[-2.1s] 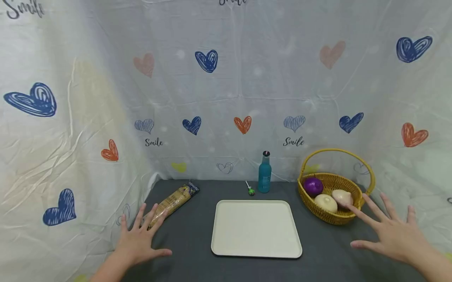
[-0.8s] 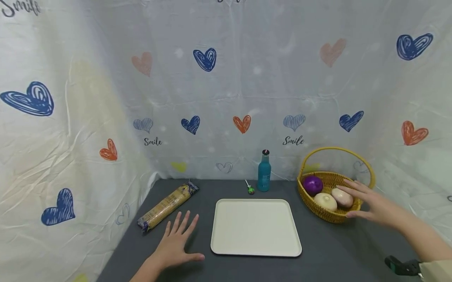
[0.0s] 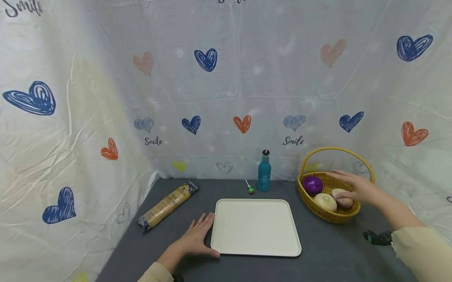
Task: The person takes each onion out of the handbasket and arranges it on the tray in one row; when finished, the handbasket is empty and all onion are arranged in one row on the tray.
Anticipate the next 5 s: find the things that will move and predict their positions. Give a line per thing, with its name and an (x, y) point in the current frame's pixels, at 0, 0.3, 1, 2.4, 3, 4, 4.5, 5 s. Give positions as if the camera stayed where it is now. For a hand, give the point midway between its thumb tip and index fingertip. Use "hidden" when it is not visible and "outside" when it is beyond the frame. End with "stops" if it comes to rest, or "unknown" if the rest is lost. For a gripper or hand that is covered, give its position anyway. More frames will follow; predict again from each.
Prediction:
purple onion: (313, 186) (313, 186) (313, 186) (312, 185) (318, 177) (300, 182) (284, 187) (273, 190)
right hand: (330, 185) (328, 183) (319, 180) (309, 184) (313, 176) (295, 181) (280, 186) (268, 189)

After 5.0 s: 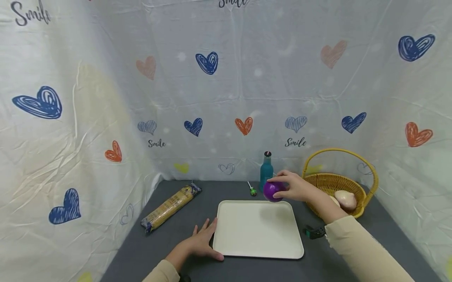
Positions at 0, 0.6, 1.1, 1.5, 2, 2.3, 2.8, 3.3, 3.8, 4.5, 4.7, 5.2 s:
purple onion: (274, 191) (256, 197) (244, 202) (234, 210) (230, 212) (229, 215) stops
right hand: (269, 190) (252, 196) (239, 202) (230, 209) (226, 210) (225, 213) (224, 214) (224, 215) (227, 211) (252, 196) (260, 192) (285, 186)

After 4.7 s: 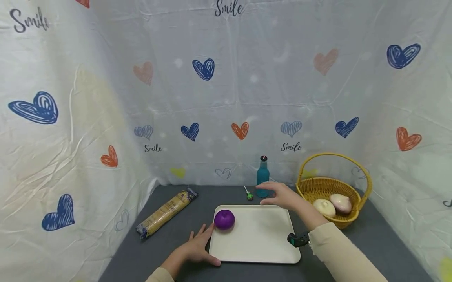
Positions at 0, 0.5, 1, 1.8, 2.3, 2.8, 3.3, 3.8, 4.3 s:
pale pink onion: (340, 204) (340, 204) (340, 204) (340, 204) (339, 202) (337, 201) (334, 194) (325, 185) (311, 186)
right hand: (256, 196) (281, 190) (303, 184) (328, 196) (333, 202) (331, 202) (329, 196) (317, 186) (304, 188)

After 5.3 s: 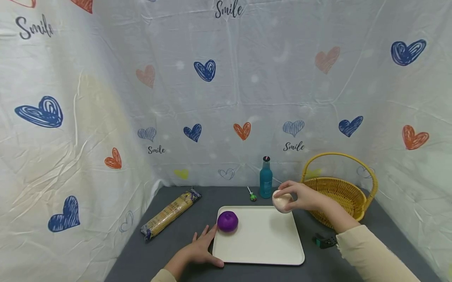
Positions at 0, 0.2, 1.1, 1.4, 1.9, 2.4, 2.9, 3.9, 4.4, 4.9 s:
pale pink onion: (283, 201) (277, 205) (260, 216) (257, 221) (254, 223) stops
right hand: (278, 204) (272, 207) (255, 217) (251, 222) (248, 221) (249, 219) (256, 211) (295, 185) (317, 190) (326, 201)

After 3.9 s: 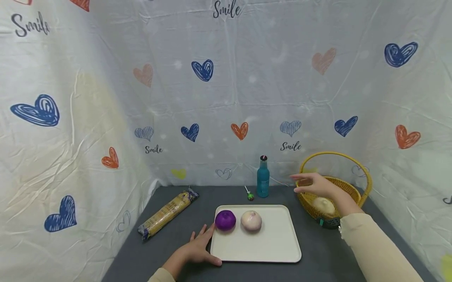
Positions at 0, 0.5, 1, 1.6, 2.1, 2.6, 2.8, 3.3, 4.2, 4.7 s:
creamy white onion: (323, 206) (323, 206) (323, 206) (323, 205) (320, 197) (308, 191) (302, 191) (288, 197) (279, 215) (278, 225)
right hand: (292, 184) (313, 189) (322, 200) (320, 201) (317, 193) (306, 187) (300, 187) (287, 195) (274, 213) (272, 221)

